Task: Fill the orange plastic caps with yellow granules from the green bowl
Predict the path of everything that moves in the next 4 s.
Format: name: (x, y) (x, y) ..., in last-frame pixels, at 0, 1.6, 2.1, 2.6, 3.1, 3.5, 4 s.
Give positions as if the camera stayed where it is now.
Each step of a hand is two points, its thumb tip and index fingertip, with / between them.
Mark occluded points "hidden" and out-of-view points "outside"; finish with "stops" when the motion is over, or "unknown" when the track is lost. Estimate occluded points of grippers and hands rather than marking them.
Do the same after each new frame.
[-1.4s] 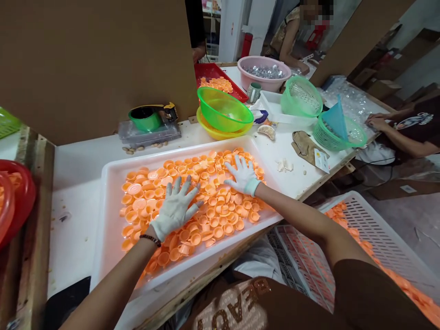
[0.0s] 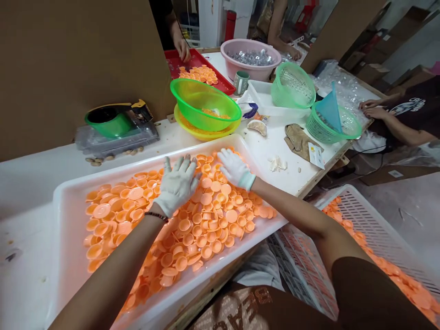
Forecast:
pile of orange plastic caps: (175, 220) (173, 220) (172, 218) (171, 217) (168, 215) stops
left hand: (202, 175)/(198, 161) (216, 169)/(216, 164) (214, 158)/(217, 160) (223, 166)/(225, 163) (230, 189)/(230, 175) (222, 171)/(218, 165) (216, 180)/(212, 167)
right hand: (217, 172)/(217, 157) (230, 159)/(230, 160) (233, 148)/(231, 149) (236, 165)/(234, 165) (250, 184)/(251, 184) (245, 165)/(241, 165) (252, 177)/(247, 178)

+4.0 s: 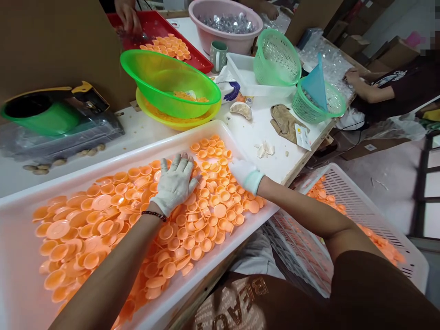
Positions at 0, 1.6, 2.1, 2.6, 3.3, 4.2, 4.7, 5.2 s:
pile of orange plastic caps: (144, 220) (147, 220) (148, 218) (151, 218) (154, 218) (154, 215) (156, 217) (159, 221)
left hand: (199, 175)/(193, 161) (214, 181)/(214, 181) (215, 184)/(213, 187) (193, 164)/(193, 158) (174, 173)/(177, 170) (180, 177)/(178, 178) (165, 174)/(163, 176) (161, 177)/(161, 172)

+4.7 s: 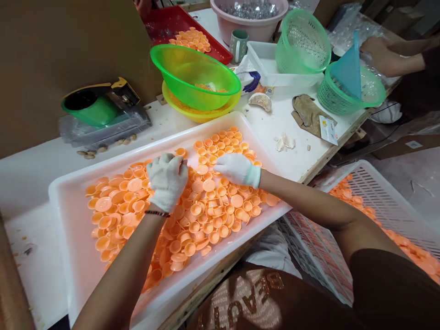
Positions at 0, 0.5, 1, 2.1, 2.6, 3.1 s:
left hand: (187, 162)/(185, 163) (183, 164)/(183, 160) (183, 164)/(184, 165) (167, 179)/(168, 175) (172, 173)/(174, 172) (178, 178)/(178, 169)
right hand: (220, 170)/(217, 172) (201, 168)/(199, 166) (206, 174)/(208, 174) (199, 190)/(198, 185) (185, 176)/(188, 179) (211, 179)/(212, 178)

